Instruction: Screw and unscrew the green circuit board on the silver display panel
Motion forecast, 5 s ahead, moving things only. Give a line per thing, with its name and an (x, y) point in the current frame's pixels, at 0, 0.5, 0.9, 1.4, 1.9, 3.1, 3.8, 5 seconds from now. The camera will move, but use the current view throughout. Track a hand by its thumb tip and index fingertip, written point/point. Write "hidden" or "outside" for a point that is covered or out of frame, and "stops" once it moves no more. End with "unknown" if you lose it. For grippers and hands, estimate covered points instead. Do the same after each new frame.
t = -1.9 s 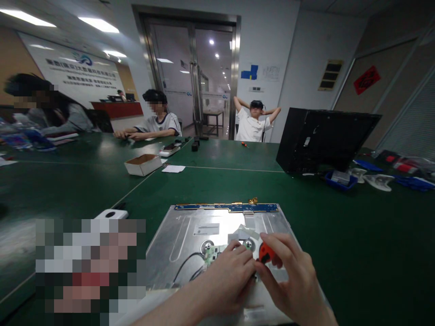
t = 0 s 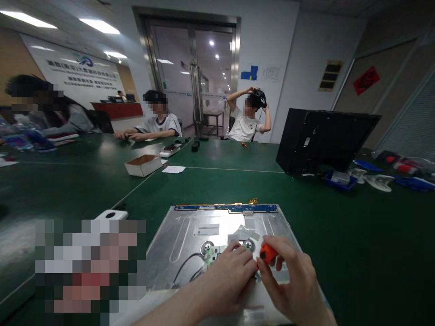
right hand: (265, 262)/(263, 244) (264, 263)/(258, 240) (259, 261)/(260, 244) (262, 261)/(264, 238) (270, 260)/(257, 237) (263, 268)/(267, 248) (264, 259)/(270, 244) (264, 261)/(273, 245)

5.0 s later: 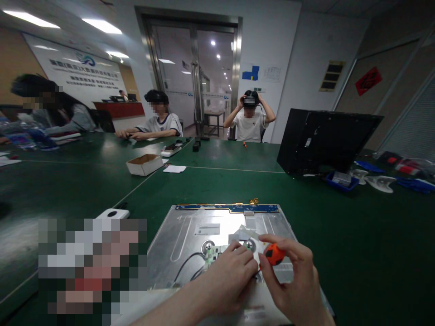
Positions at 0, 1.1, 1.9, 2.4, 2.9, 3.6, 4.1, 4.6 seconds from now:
orange and black screwdriver: (271, 256) (269, 250) (266, 247) (268, 251) (268, 249) (265, 249) (269, 251) (274, 256)
right hand: (265, 261)/(274, 245) (270, 258)/(270, 240) (272, 255)/(269, 238) (269, 260)/(271, 242) (272, 255)/(267, 241) (272, 257)/(269, 238) (270, 255)/(269, 242) (268, 257)/(277, 244)

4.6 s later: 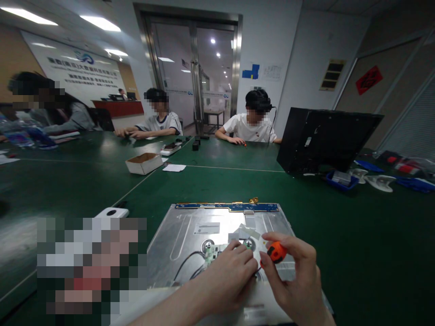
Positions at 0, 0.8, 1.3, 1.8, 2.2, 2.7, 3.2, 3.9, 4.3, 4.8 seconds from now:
orange and black screwdriver: (274, 254) (272, 251) (276, 250) (270, 247) (263, 248) (270, 253) (267, 248) (266, 247) (270, 252) (268, 249)
right hand: (268, 256)/(277, 243) (268, 253)/(271, 241) (270, 253)/(279, 239) (271, 254)/(274, 238) (271, 255)/(267, 239) (268, 262)/(275, 246) (275, 259)/(271, 242) stops

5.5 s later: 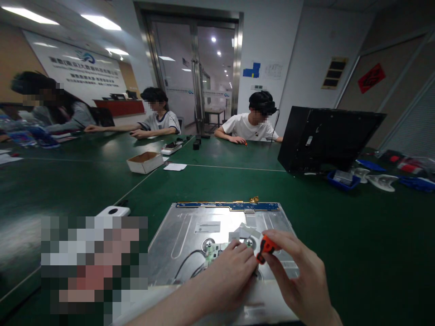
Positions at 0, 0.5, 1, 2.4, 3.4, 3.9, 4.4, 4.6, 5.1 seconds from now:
orange and black screwdriver: (266, 248) (275, 246) (269, 248) (280, 250) (293, 266) (289, 276) (295, 279) (312, 273) (320, 240)
silver display panel with green circuit board: (230, 252) (230, 252) (230, 252) (230, 252) (225, 255) (225, 254) (232, 258) (254, 256) (297, 251)
left hand: (255, 279)/(259, 271) (255, 277)/(261, 269) (256, 277)/(259, 271) (253, 287)/(259, 273) (164, 287)/(175, 260) unknown
right hand: (270, 256)/(267, 238) (281, 256)/(279, 238) (274, 255)/(269, 238) (279, 256)/(284, 239) (286, 265)/(280, 248) (282, 277)/(278, 255) (289, 276)/(285, 260) (306, 270)/(302, 260) (309, 235)/(313, 240)

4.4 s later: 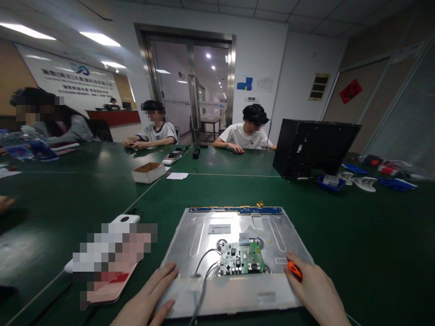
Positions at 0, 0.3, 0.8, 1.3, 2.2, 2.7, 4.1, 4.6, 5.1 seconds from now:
orange and black screwdriver: (294, 270) (308, 263) (313, 235) (332, 228) hidden hidden hidden (354, 230) hidden
silver display panel with green circuit board: (239, 253) (258, 249) (293, 243) (311, 235) (322, 231) (334, 225) (336, 222) (337, 223) hidden
left hand: (164, 303)/(177, 270) (192, 299)/(203, 265) (244, 308)/(254, 264) (276, 294)/(273, 255) (298, 285)/(288, 249) (316, 279)/(312, 250) (325, 263)/(297, 225) stops
right hand: (289, 268)/(285, 255) (303, 261)/(300, 254) (304, 231)/(307, 236) (327, 228)/(325, 227) unknown

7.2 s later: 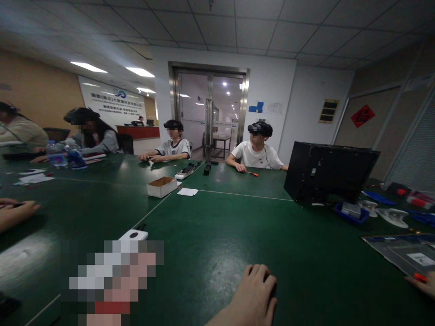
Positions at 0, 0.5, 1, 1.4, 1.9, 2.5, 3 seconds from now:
orange and black screwdriver: hidden (325, 293) outside (258, 290) (305, 282) (291, 273) (284, 272)
silver display panel with green circuit board: hidden (367, 280) (284, 288) (264, 291) (252, 295) (246, 293) (246, 293)
left hand: (277, 304)/(277, 288) (270, 282)/(270, 261) (256, 247)/(261, 243) (245, 265)/(245, 248) (235, 269)/(240, 250) (230, 258)/(233, 258) (217, 253)/(217, 260)

